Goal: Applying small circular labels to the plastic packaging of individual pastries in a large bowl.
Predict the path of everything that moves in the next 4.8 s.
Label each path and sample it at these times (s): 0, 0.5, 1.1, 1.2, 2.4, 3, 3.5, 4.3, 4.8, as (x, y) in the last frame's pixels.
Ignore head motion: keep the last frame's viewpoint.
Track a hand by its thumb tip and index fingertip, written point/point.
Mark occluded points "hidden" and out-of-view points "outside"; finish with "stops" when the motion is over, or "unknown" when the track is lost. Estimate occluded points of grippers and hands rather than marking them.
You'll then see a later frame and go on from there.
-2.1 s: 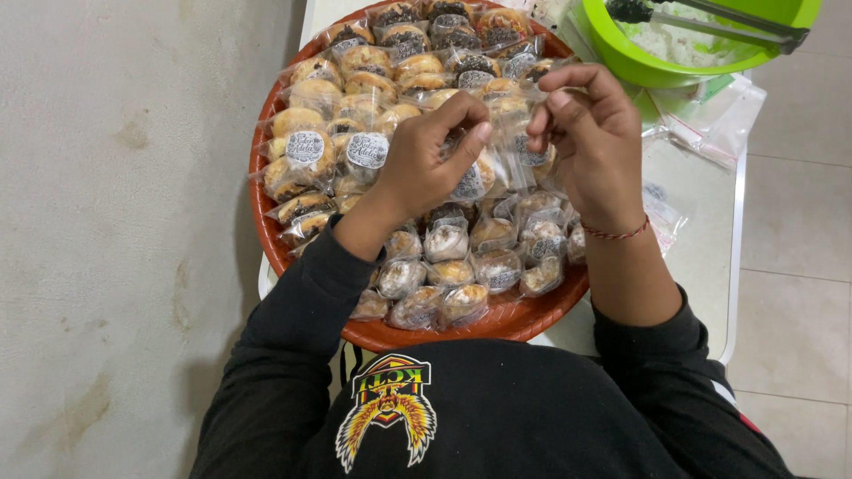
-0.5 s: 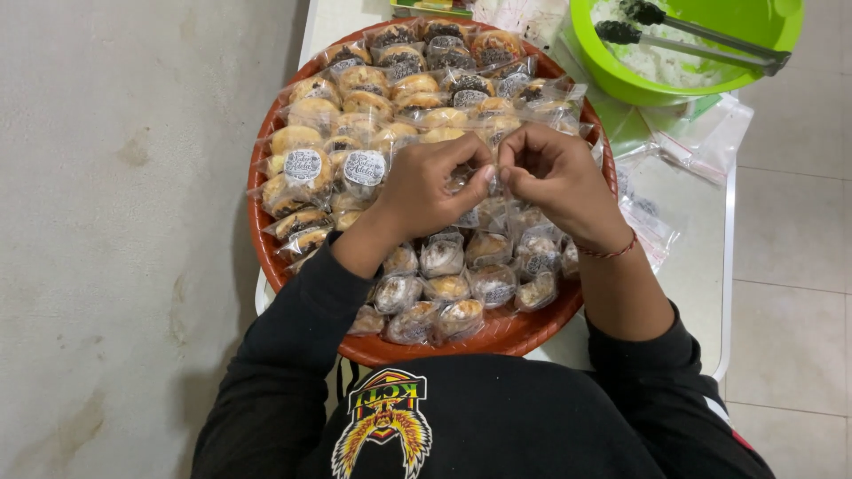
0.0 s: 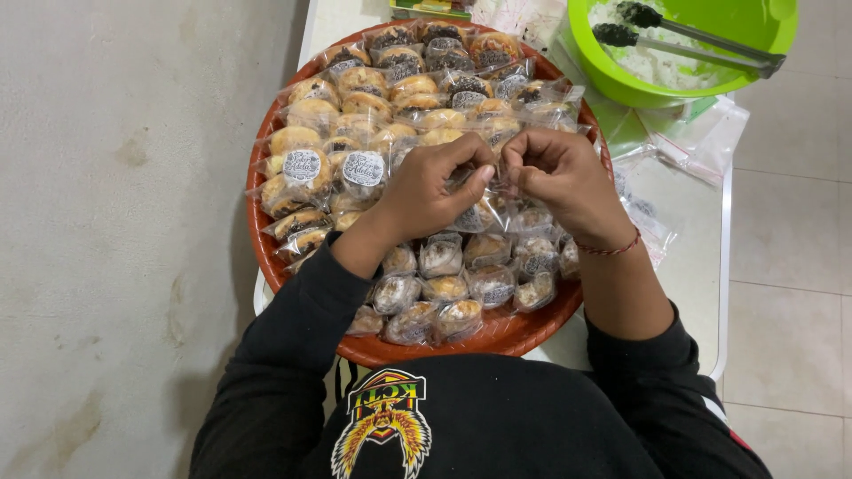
sugar-dusted pastry in a clear labeled bag: (482, 210) (481, 206) (459, 177) (459, 176) (444, 155) (444, 155) (445, 153) (469, 149) (478, 153)
left hand: (492, 167)/(490, 175) (487, 163)/(489, 173) (451, 124)/(455, 137) (448, 119)/(453, 135) (432, 103)/(435, 118) (433, 103)/(436, 115) (429, 100)/(432, 110) (453, 110)/(451, 113) (467, 117)/(461, 120)
right hand: (502, 174)/(504, 171) (507, 172)/(508, 168) (544, 166)/(546, 164) (553, 165)/(556, 161) (698, 85)/(695, 88) (732, 105)/(695, 72) (603, 120)/(611, 104) (495, 145)/(500, 133) (506, 141)/(513, 136)

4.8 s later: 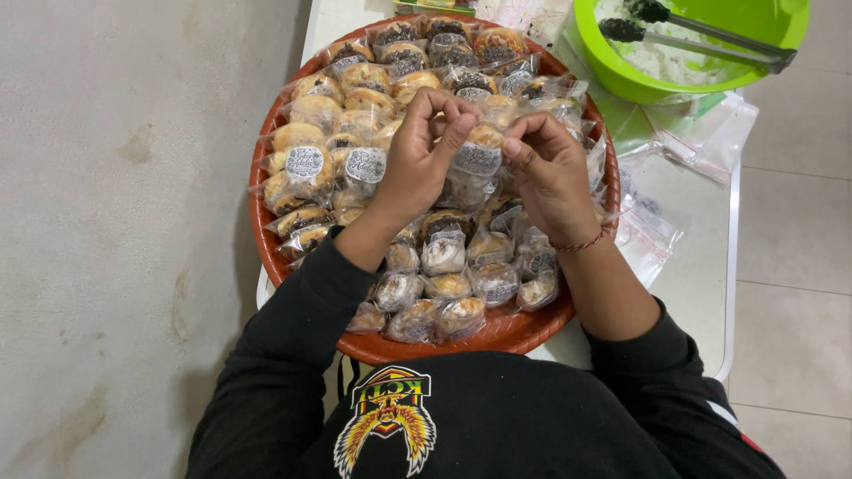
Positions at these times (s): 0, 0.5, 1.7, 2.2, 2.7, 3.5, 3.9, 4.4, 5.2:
sugar-dusted pastry in a clear labeled bag: (479, 154) (481, 150) (489, 152) (486, 152) (491, 153) (491, 155) (484, 152) (491, 150) (494, 140)
left hand: (467, 119)/(461, 121) (461, 113)/(453, 124) (467, 126)/(468, 115) (466, 121)/(465, 121) (460, 120)/(455, 119) (473, 129)/(464, 121) (460, 123)/(452, 136) (459, 113)/(481, 113) (491, 146)/(484, 100)
right hand: (507, 143)/(514, 138) (514, 136)/(517, 137) (523, 132)/(526, 136) (525, 130)/(527, 138) (526, 131)/(532, 137) (524, 132)/(539, 134) (526, 142)/(514, 145) (525, 127)/(505, 120) (527, 128)/(522, 104)

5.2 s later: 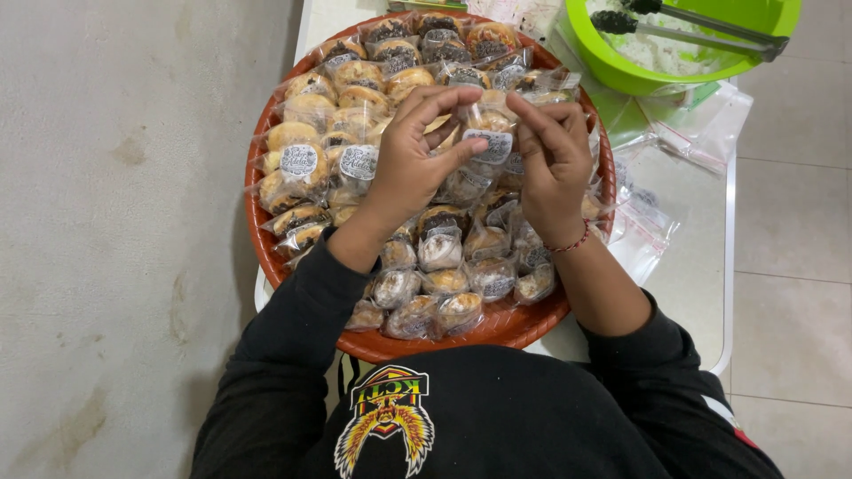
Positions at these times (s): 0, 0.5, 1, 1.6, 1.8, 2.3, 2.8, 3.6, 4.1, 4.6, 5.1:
sugar-dusted pastry in a clear labeled bag: (489, 136) (482, 127) (479, 131) (479, 135) (478, 134) (474, 132) (473, 132) (417, 40) (434, 40) stops
left hand: (486, 142)/(478, 96) (476, 146)/(471, 89) (475, 150)/(470, 105) (473, 154)/(470, 122) (474, 154)/(469, 118) (473, 153)/(451, 111) (474, 147)/(441, 127) (413, 37)/(383, 40) (430, 22)/(403, 29) outside (482, 142)/(461, 148)
right hand: (521, 123)/(516, 99) (487, 136)/(507, 99) (481, 140)/(501, 113) (482, 141)/(499, 129) (482, 143)/(499, 128) (482, 143)/(505, 119) (487, 141)/(509, 125) (499, 139)/(505, 130) (493, 149)/(489, 146) (506, 153)/(505, 150) (622, 98)/(625, 111)

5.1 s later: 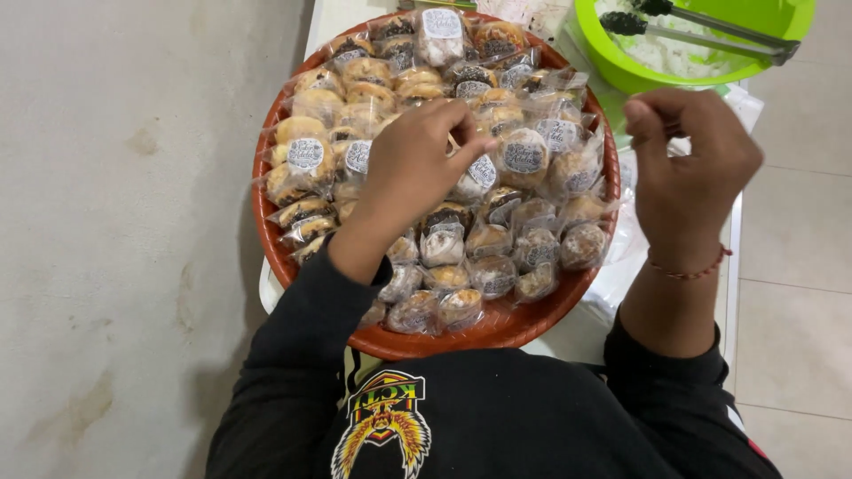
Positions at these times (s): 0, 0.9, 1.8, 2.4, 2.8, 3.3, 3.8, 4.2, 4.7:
sugar-dusted pastry in a clear labeled bag: (475, 177) (475, 177) (495, 158) (503, 166) (505, 144) (503, 126) (501, 132) (500, 132) (494, 125)
left hand: (489, 138)/(468, 144) (481, 125)/(477, 96) (493, 140)/(492, 132) (498, 151)/(501, 134) (464, 119)/(447, 66) (498, 144)/(491, 117) (500, 149)/(487, 111) (499, 147)/(487, 109) (493, 141)/(482, 105)
right hand: (630, 96)/(633, 109) (636, 144)/(624, 133) (505, 192)/(536, 95) (493, 186)/(523, 86) (505, 165)/(541, 80) (541, 128)/(588, 86) (541, 130)/(607, 53) (541, 131)/(593, 55) (766, 70)/(632, 24)

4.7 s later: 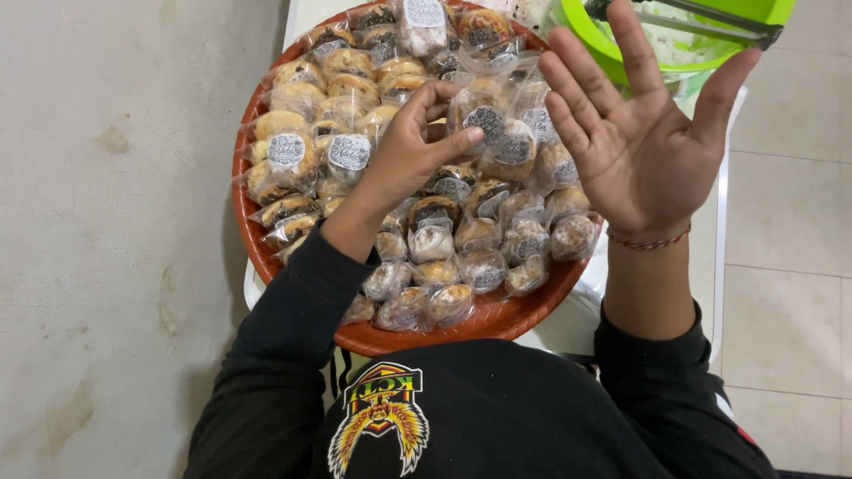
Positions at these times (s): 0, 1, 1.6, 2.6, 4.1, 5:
sugar-dusted pastry in a clear labeled bag: (479, 118) (492, 126) (500, 133) (487, 138) (479, 162) (475, 162)
left hand: (478, 134)/(466, 97) (483, 131)/(474, 101) (476, 128)/(467, 110) (453, 105)/(450, 105) (487, 145)/(489, 141) (477, 134)/(482, 129)
right hand: (750, 56)/(615, 12) (509, 130)/(522, 95) (515, 121)/(527, 122) (504, 126)/(516, 130) (491, 119)/(493, 116) (482, 153)/(486, 143)

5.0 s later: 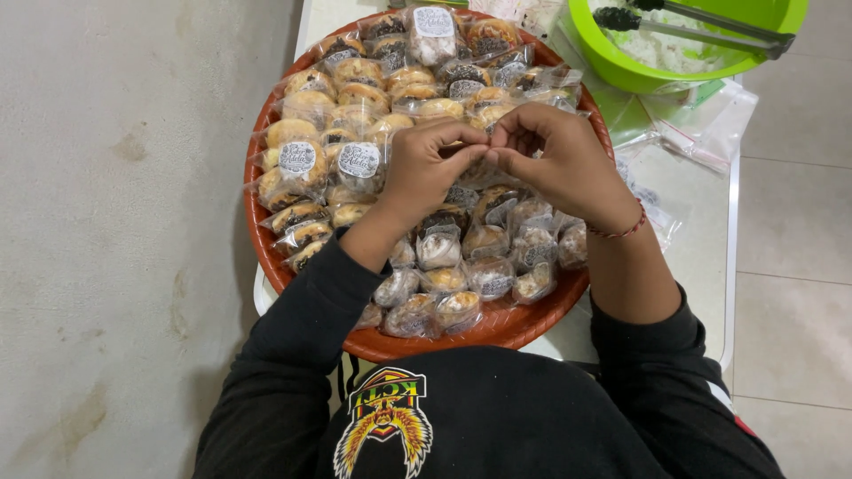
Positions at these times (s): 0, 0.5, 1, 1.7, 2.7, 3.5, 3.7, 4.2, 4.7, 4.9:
sugar-dusted pastry in a clear labeled bag: (483, 168) (484, 165) (475, 153) (464, 138) (466, 138) (468, 134) (468, 135) (487, 123) (479, 125) (476, 126)
thin clear adhesive backing strip: hidden hidden (532, 114) (610, 86) hidden hidden hidden hidden hidden hidden
left hand: (485, 140)/(490, 136) (494, 147)/(493, 147) (455, 111)/(455, 110) (433, 93)/(434, 94) (441, 97)/(440, 94) (434, 93)/(433, 94) (436, 93)/(433, 93) (452, 96)/(447, 91) (451, 104)/(447, 102) (448, 99)/(445, 102)
right hand: (490, 159)/(494, 149) (506, 151)/(510, 152) (574, 115)/(575, 122) (653, 90)/(655, 89) (701, 68)/(674, 64) (499, 114)/(527, 92) (491, 122)/(518, 95) (511, 98)/(544, 96) (507, 104)/(492, 110) (509, 109)/(490, 116)

